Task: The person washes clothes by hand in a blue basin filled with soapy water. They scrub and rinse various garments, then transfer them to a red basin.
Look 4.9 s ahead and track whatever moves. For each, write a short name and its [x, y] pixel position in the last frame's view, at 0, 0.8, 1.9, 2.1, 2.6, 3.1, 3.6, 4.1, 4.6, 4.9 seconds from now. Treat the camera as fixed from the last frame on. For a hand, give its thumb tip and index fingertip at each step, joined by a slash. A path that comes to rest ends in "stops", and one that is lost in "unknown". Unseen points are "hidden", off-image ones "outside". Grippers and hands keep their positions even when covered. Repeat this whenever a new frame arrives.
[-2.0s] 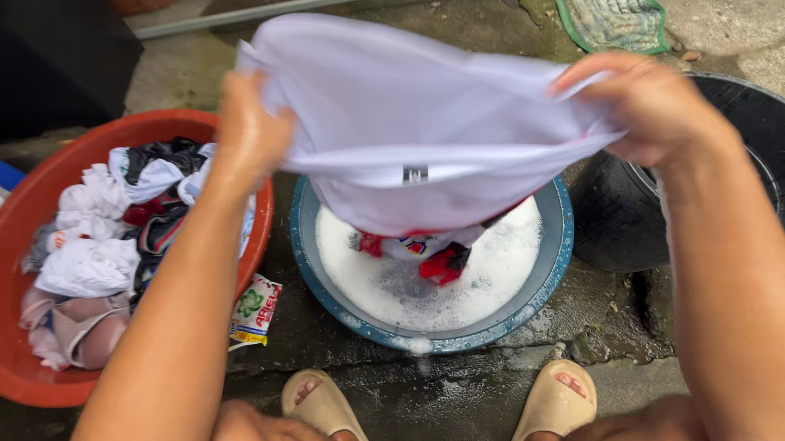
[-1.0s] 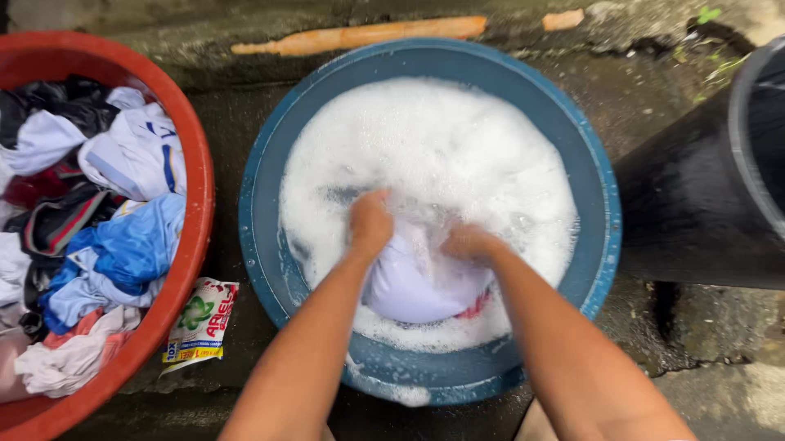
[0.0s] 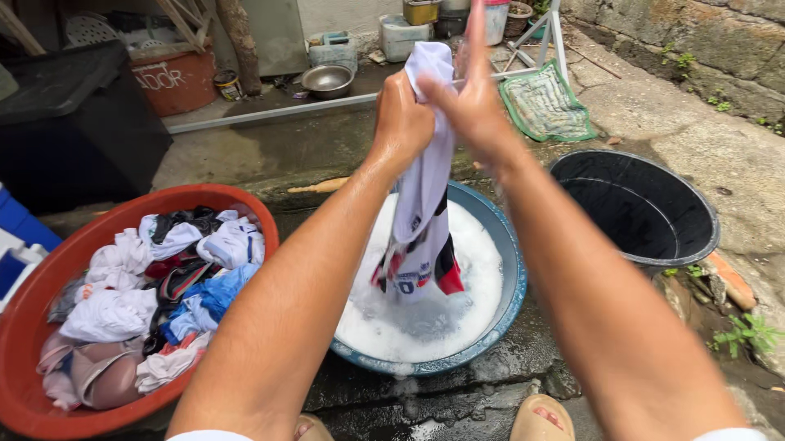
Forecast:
white jersey with red and black panels: [421, 190] [396, 215] [395, 238] [405, 265] [392, 297] [161, 240] [183, 246] stops
white garment with small red print: hidden hidden hidden hidden hidden hidden [444, 253] [407, 314] [414, 322] [412, 300]
left hand: [440, 92]/[439, 70] [392, 228]/[378, 220] [413, 230]/[425, 237] [427, 260]/[434, 272] [413, 263]/[408, 277] [181, 244]/[151, 276] [412, 297]/[406, 281] [397, 283]/[365, 278] [384, 276]/[381, 277] [382, 271]/[389, 269]
right hand: [419, 85]/[450, 27] [424, 202]/[426, 185] [377, 260]/[388, 254] [379, 305]/[385, 302] [375, 351]/[377, 346] [420, 349]/[429, 331] [445, 193]/[439, 211] [429, 285]/[425, 293] [403, 337]/[417, 313] [423, 283]/[423, 268]

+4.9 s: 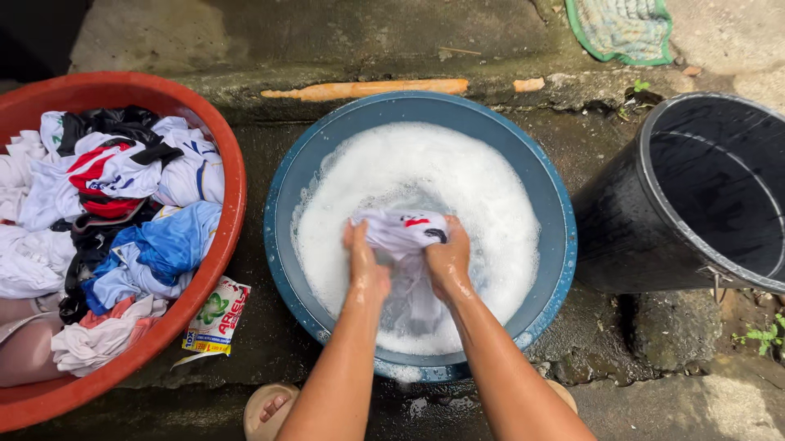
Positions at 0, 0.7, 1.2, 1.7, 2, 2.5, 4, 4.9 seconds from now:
white garment with small red print: [402, 245] [419, 241] [418, 247] [391, 251] [106, 94] [62, 146] stops
left hand: [373, 219]/[380, 214] [426, 226]/[408, 194] [419, 197]/[434, 217] [383, 195]/[389, 216] [50, 78]/[108, 67] [355, 230]/[347, 215] [376, 292]/[380, 253] [251, 333]/[239, 324]
right hand: [421, 238]/[424, 221] [434, 216]/[418, 214] [383, 262]/[395, 250] [349, 264]/[351, 261] [436, 230]/[441, 208] [394, 215]/[393, 208] [434, 227]/[410, 195] [326, 319]/[332, 292]

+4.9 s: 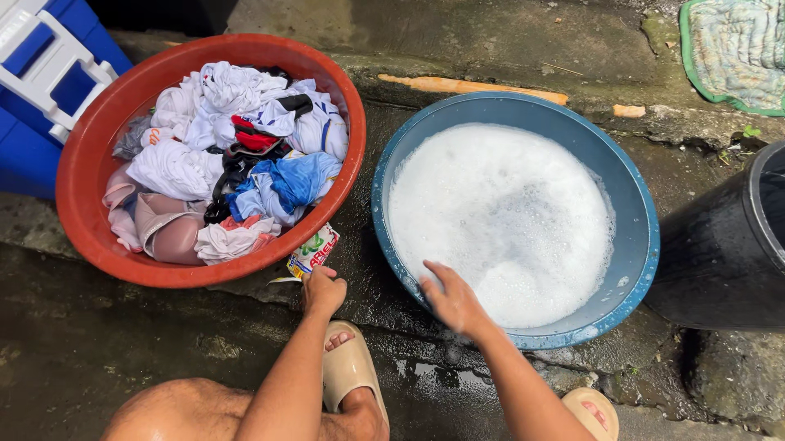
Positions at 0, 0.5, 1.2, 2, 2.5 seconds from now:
left hand: [341, 283]/[332, 273] [367, 284]/[363, 277] [405, 282]/[394, 263] [412, 288]/[412, 241] [424, 280]/[427, 232]
right hand: [425, 281]/[430, 261] [417, 301]/[420, 268] [412, 313]/[417, 262] [385, 296]/[370, 239] [438, 271]/[433, 227]

